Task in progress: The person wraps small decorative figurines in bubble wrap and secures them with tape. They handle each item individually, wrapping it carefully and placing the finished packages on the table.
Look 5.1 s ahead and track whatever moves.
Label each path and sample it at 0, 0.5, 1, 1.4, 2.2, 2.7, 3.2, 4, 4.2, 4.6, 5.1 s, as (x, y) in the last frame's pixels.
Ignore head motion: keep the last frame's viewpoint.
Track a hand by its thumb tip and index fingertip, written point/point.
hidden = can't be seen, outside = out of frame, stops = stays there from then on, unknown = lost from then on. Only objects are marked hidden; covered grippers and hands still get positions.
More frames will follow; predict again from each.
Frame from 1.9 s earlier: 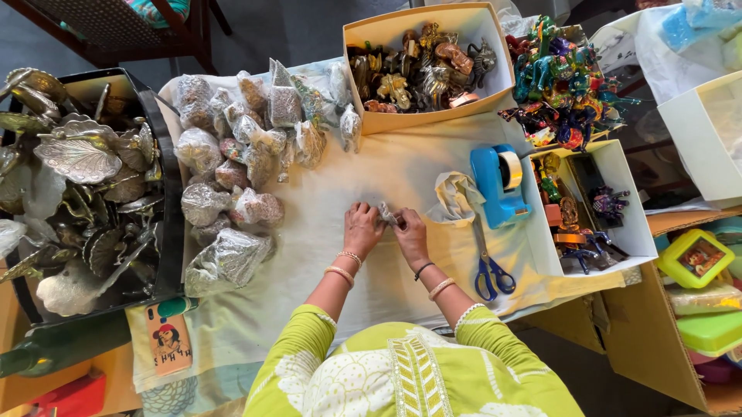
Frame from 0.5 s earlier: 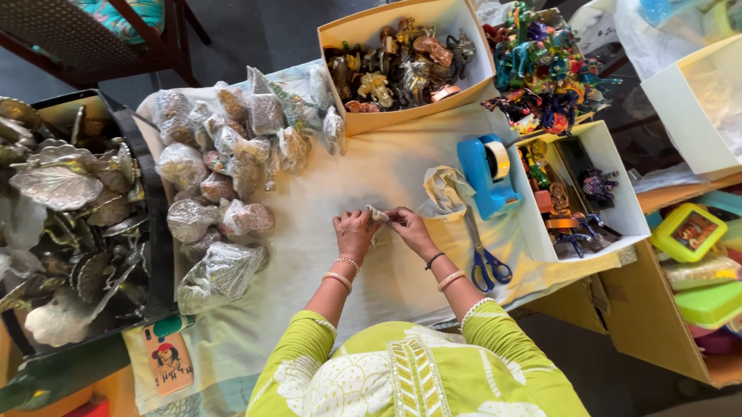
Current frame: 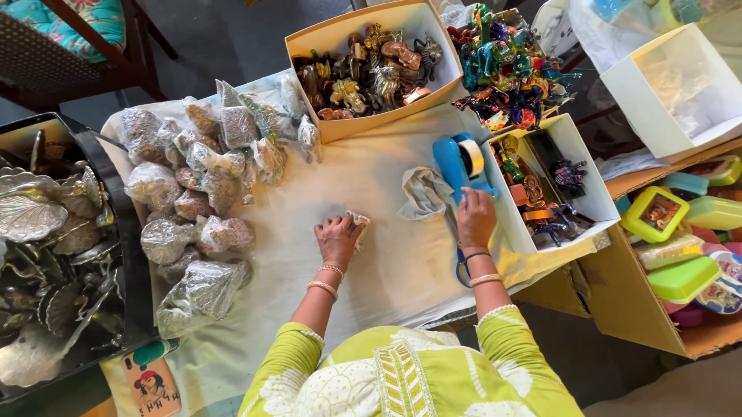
right hand: (462, 198)/(463, 189) (489, 188)/(494, 185) (493, 188)/(492, 189) (485, 205)/(488, 205) (420, 226)/(420, 226) (356, 220)/(355, 215) (355, 218)/(356, 205) (362, 218)/(357, 210) (362, 217)/(356, 211) (366, 215)/(356, 211) (368, 226)/(363, 218)

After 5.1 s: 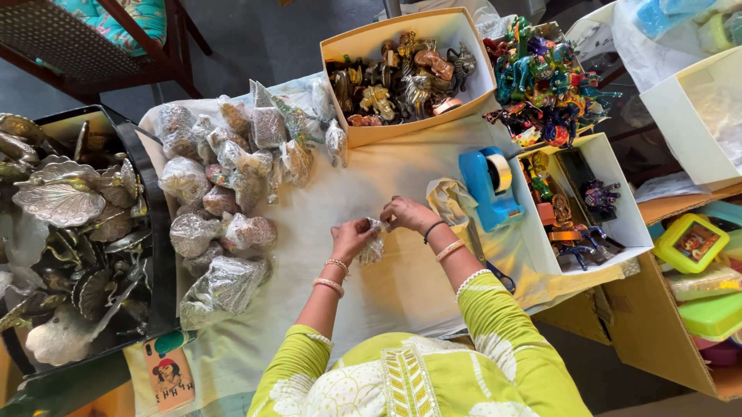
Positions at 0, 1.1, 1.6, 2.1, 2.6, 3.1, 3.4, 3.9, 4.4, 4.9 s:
small copper figurine in bubble wrap: (371, 241) (369, 244) (369, 229) (378, 234) (376, 233) (362, 239) (358, 235) (372, 231) (384, 225) (378, 232)
left hand: (377, 231)/(372, 233) (377, 236)/(368, 236) (371, 237)/(354, 215) (367, 244)/(364, 216) (357, 251)/(368, 236) (360, 247)/(359, 235) (353, 243)/(351, 238) (361, 246)/(360, 246) (374, 258)/(373, 244) (374, 247)/(369, 243)
right hand: (390, 231)/(385, 222) (385, 237)/(379, 226) (387, 227)/(388, 217) (391, 234)/(386, 225) (391, 239)/(383, 237) (379, 238)/(368, 235) (376, 233)/(366, 229) (379, 238)/(368, 233) (390, 232)/(377, 222) (387, 237)/(376, 229)

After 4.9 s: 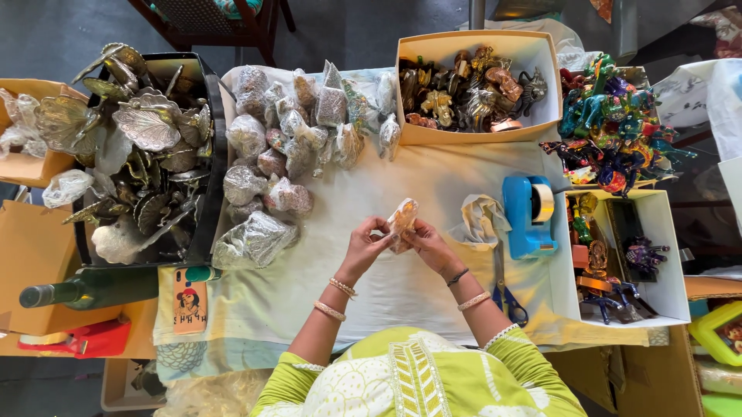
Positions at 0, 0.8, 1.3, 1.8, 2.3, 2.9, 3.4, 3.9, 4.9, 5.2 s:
small copper figurine in bubble wrap: (401, 224) (406, 222) (407, 221) (405, 226) (405, 233) (398, 222) (398, 222) (384, 229) (409, 217) (408, 218)
left hand: (394, 236)/(390, 231) (385, 244)/(388, 232) (390, 248)/(388, 234) (392, 240)/(388, 238) (394, 243)/(398, 228) (390, 238)/(391, 227) (385, 243)/(390, 233) (395, 254)/(390, 236) (411, 238)/(410, 235) (409, 239)/(410, 235)
right hand: (408, 231)/(400, 222) (406, 229)/(401, 220) (407, 227)/(401, 220) (405, 236)/(399, 228) (407, 242)/(401, 229) (399, 237)/(408, 221) (397, 236)/(408, 222) (396, 235)/(404, 220) (567, 235)/(568, 234) (555, 237)/(561, 238)

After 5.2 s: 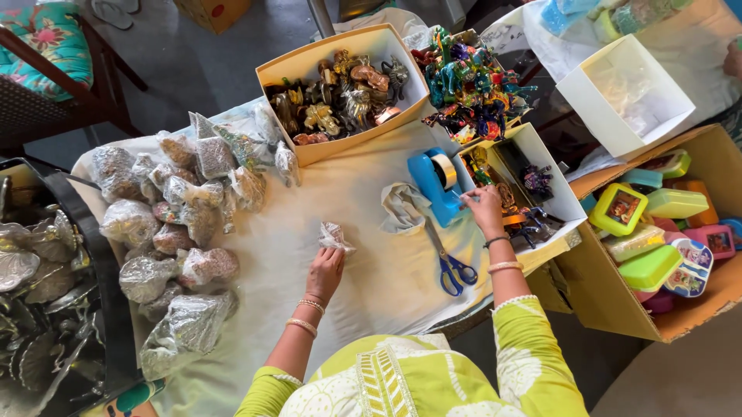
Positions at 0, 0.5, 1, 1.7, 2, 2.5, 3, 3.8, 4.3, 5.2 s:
small copper figurine in bubble wrap: (334, 239) (334, 238) (331, 238) (328, 239) (326, 239) (328, 240) (327, 240) (326, 240) (326, 240) (319, 251)
left hand: (343, 257)/(343, 254) (344, 257)/(343, 252) (338, 257)/(338, 253) (337, 261)/(335, 259) (337, 260)/(333, 259) (337, 260)/(335, 258) (337, 260)/(334, 258) (336, 261)/(334, 248) (335, 261)/(334, 258) (336, 257)/(318, 254)
right hand: (462, 196)/(466, 195) (470, 204)/(480, 200) (450, 226)/(452, 226) (337, 247)/(339, 244) (338, 251)/(340, 244) (343, 248)/(341, 243) (339, 245)/(341, 243) (339, 249)/(338, 244) (341, 257)/(338, 252) (343, 266)/(337, 261)

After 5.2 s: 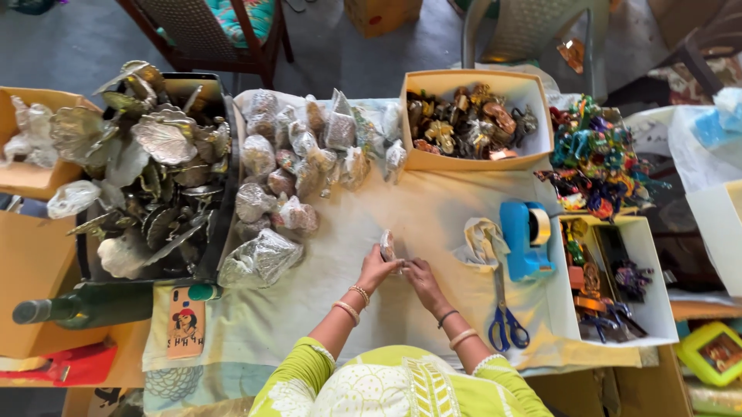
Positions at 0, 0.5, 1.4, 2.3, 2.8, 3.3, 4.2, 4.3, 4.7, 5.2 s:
small copper figurine in bubble wrap: (388, 248) (349, 231) (312, 195) (333, 139) (332, 146) (318, 143) (339, 135) (345, 133) (381, 188) (385, 180)
left hand: (401, 260)/(385, 250) (353, 238)/(342, 219) (316, 197)/(305, 185) (330, 134)/(318, 123) (330, 135)/(320, 122) (321, 148)/(311, 128) (340, 116)/(331, 112) (343, 113)/(333, 109) (384, 176)/(386, 169) (387, 176)/(388, 179)
right hand: (405, 270)/(401, 263) (418, 281)/(418, 259) (420, 282)/(419, 262) stops

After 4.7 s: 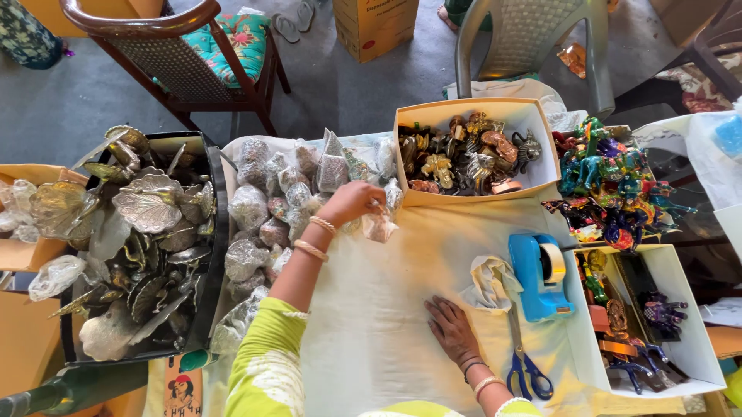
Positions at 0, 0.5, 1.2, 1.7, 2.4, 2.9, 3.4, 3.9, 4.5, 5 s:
small copper figurine in bubble wrap: (378, 225) (383, 213) (373, 208) (375, 217) (365, 209) (382, 226) (321, 246) stops
left hand: (380, 212)/(382, 205) (384, 209)/(386, 211) (370, 196)/(381, 188) (381, 238)/(378, 229) (373, 226)/(368, 210) (381, 227)/(379, 223) (313, 238)/(304, 239) (307, 240)/(299, 238) (308, 240)/(300, 235) (303, 241)/(303, 229)

